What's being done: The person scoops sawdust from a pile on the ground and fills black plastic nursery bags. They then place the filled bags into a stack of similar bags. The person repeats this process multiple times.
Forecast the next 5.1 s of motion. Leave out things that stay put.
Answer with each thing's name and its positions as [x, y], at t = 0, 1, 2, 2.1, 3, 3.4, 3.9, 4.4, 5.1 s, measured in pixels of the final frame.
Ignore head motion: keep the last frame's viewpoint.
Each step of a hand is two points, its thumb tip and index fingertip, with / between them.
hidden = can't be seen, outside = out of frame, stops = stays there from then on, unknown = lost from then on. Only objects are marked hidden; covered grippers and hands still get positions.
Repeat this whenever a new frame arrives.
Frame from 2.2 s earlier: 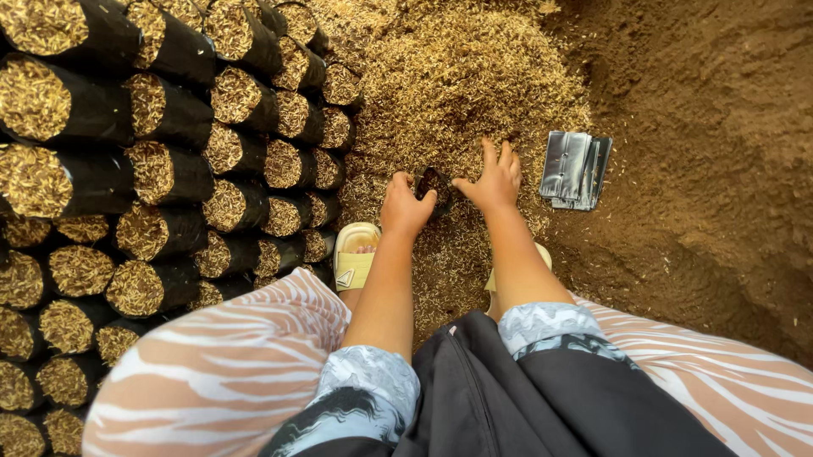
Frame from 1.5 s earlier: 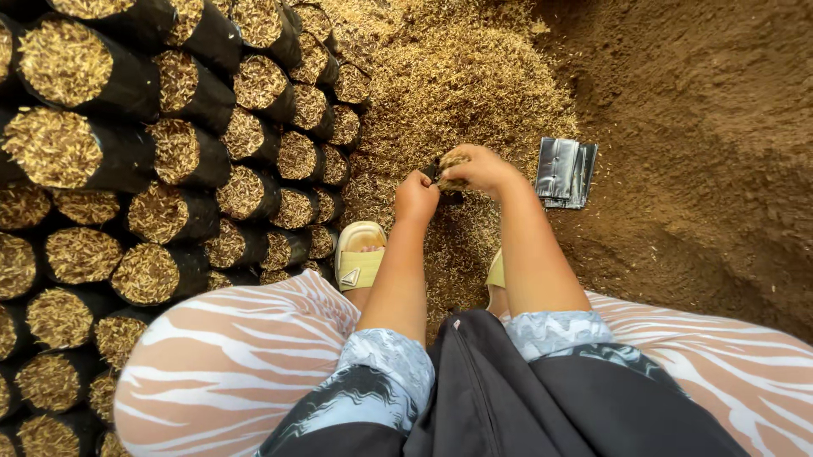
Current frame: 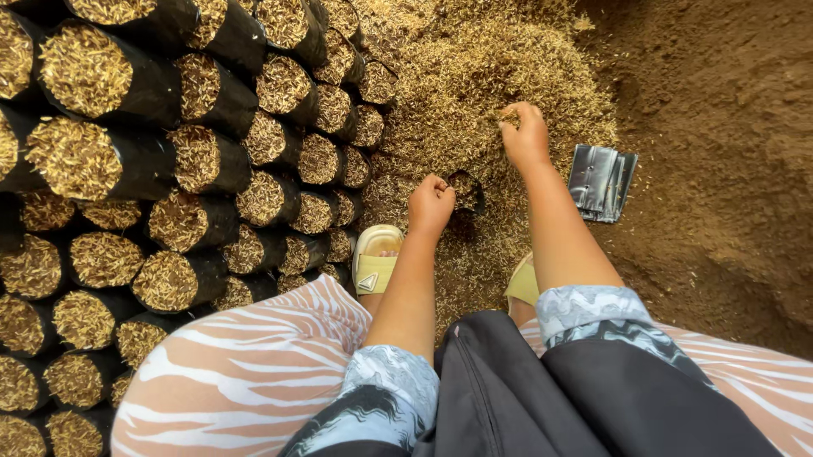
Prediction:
black plastic nursery bag: [464, 197] [470, 191] [467, 181] [469, 184] [467, 208] [477, 202] [476, 192] [473, 182] [470, 195]
left hand: [449, 190]/[445, 191] [457, 198]/[455, 197] [452, 182]/[449, 176] [454, 179]/[450, 173] [447, 232]/[442, 224] [466, 201]/[465, 192] [459, 185]/[456, 181] [452, 184]/[448, 184] [459, 183]/[452, 189]
right hand: [502, 124]/[507, 111] [477, 222]/[467, 195] [482, 213]/[459, 195] [486, 204]/[466, 190] [493, 215]/[494, 204] [492, 215]/[491, 207] [469, 231]/[466, 190] [483, 205]/[470, 198] [506, 156]/[513, 155]

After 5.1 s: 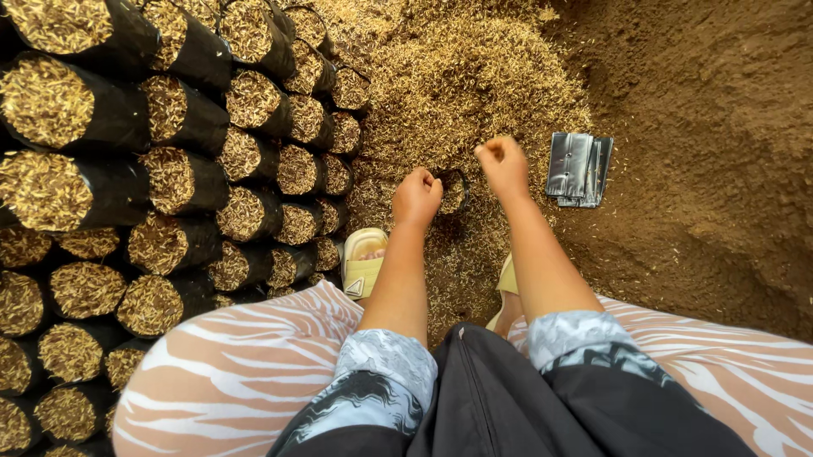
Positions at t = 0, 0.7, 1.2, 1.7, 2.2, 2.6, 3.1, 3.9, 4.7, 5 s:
left hand: [437, 183]/[430, 190] [438, 191]/[422, 191] [431, 187]/[426, 194] [430, 190]/[426, 195] [434, 181]/[426, 189] [432, 173]/[426, 184] [432, 156]/[425, 168] [428, 157]/[422, 171] [441, 203]/[429, 208] [441, 200]/[430, 206]
right hand: [480, 152]/[487, 151] [488, 127]/[492, 113] [461, 189]/[447, 178] [461, 218]/[444, 193] [475, 101]/[480, 71] [466, 113]/[463, 104] [514, 51]/[502, 33] [462, 64]/[457, 50] [465, 163]/[453, 156] [469, 185]/[447, 176]

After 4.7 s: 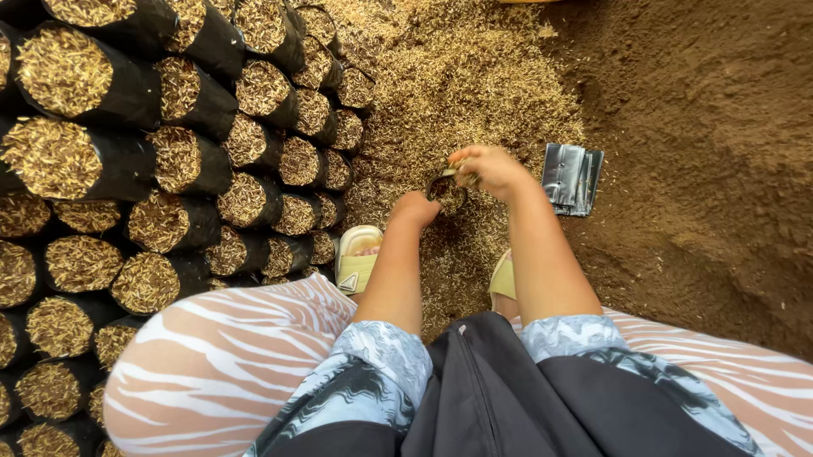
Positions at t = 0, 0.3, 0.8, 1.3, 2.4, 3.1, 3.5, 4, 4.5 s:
left hand: [436, 206]/[425, 211] [436, 203]/[426, 209] [433, 203]/[433, 202] [438, 189]/[426, 200] [434, 198]/[432, 203] [433, 198]/[432, 199] [442, 185]/[436, 183] [441, 199]/[418, 206] [449, 198]/[427, 209]
right hand: [462, 168]/[450, 161] [465, 189]/[444, 180] [460, 214]/[444, 196] [453, 116]/[464, 82] [467, 176]/[458, 165] [463, 220]/[450, 194] [452, 179]/[459, 174] [455, 196]/[476, 202] [455, 195]/[471, 206]

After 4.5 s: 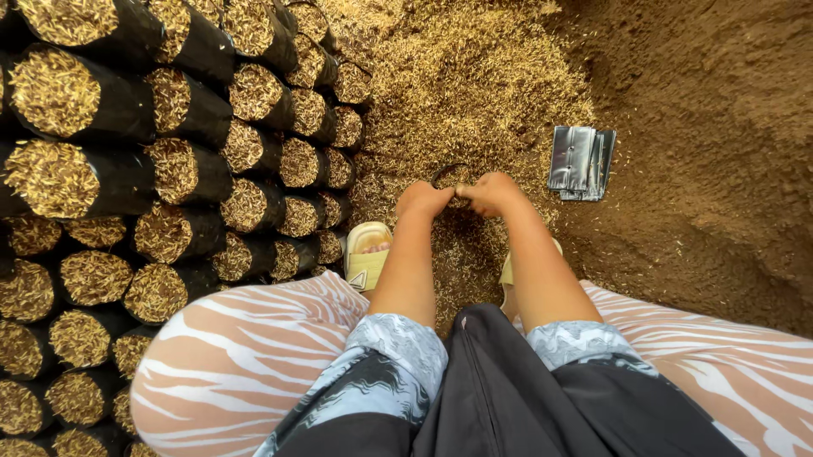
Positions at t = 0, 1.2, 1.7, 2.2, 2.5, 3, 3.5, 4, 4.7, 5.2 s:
left hand: [454, 190]/[433, 202] [438, 192]/[434, 189] [440, 189]/[434, 188] [445, 184]/[433, 176] [445, 173]/[436, 174] [444, 171]/[436, 176] [444, 193]/[433, 200] [437, 187]/[436, 190] [450, 174]/[438, 172] [446, 188]/[433, 199]
right hand: [460, 187]/[477, 197] [459, 182]/[452, 170] [451, 225]/[449, 189] [464, 181]/[462, 175] [458, 168]/[459, 162] [486, 172]/[493, 151] [467, 173]/[461, 162] [448, 217]/[446, 181] [461, 177]/[457, 165] [469, 182]/[487, 186]

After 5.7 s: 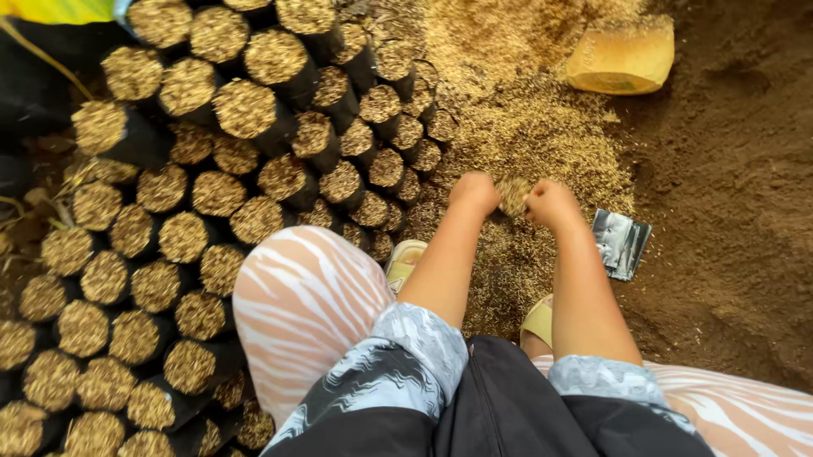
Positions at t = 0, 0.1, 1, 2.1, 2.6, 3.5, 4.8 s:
black plastic nursery bag: [512, 199] [509, 155] [194, 107] [217, 145] stops
left hand: [489, 195]/[484, 199] [478, 151]/[476, 155] [166, 117]/[171, 127] [505, 57]/[488, 61] [566, 166]/[558, 141] [545, 213]/[539, 212] [546, 218]/[540, 217]
right hand: [525, 198]/[531, 201] [522, 158]/[529, 159] [215, 70]/[232, 66] [529, 122]/[528, 115] [560, 197]/[560, 181] [600, 253]/[607, 253] [617, 240]/[625, 247]

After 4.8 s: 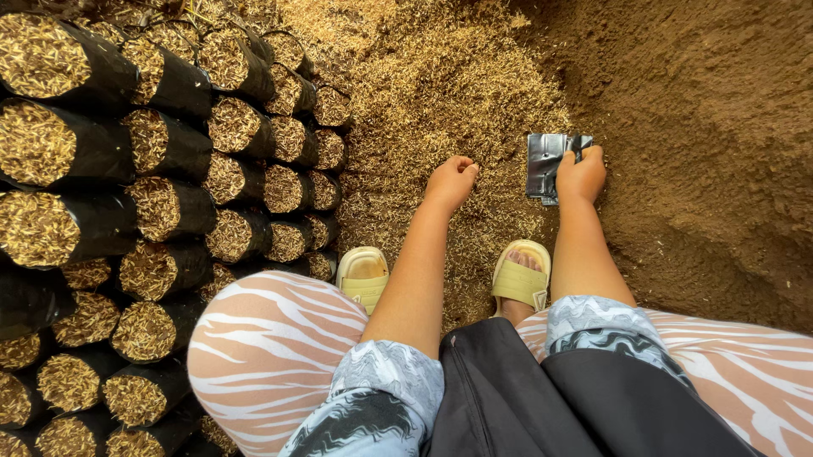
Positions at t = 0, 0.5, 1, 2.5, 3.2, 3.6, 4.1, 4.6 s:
black plastic nursery bag: [578, 159] [486, 155] [448, 146] [441, 143] [443, 141] [449, 146] [444, 147] [431, 130]
left hand: [474, 167]/[469, 165] [478, 157]/[467, 148] [433, 123]/[432, 144] [437, 143]/[418, 135] [432, 154]/[410, 142] [426, 158]/[416, 151] [418, 149]/[415, 154] [400, 144]/[397, 151]
right hand: [568, 153]/[579, 158] [492, 146]/[489, 150] [444, 147]/[457, 152] [453, 134]/[458, 134] [448, 140]/[458, 137] [476, 153]/[474, 139] [462, 155]/[456, 155] [472, 101]/[464, 116]

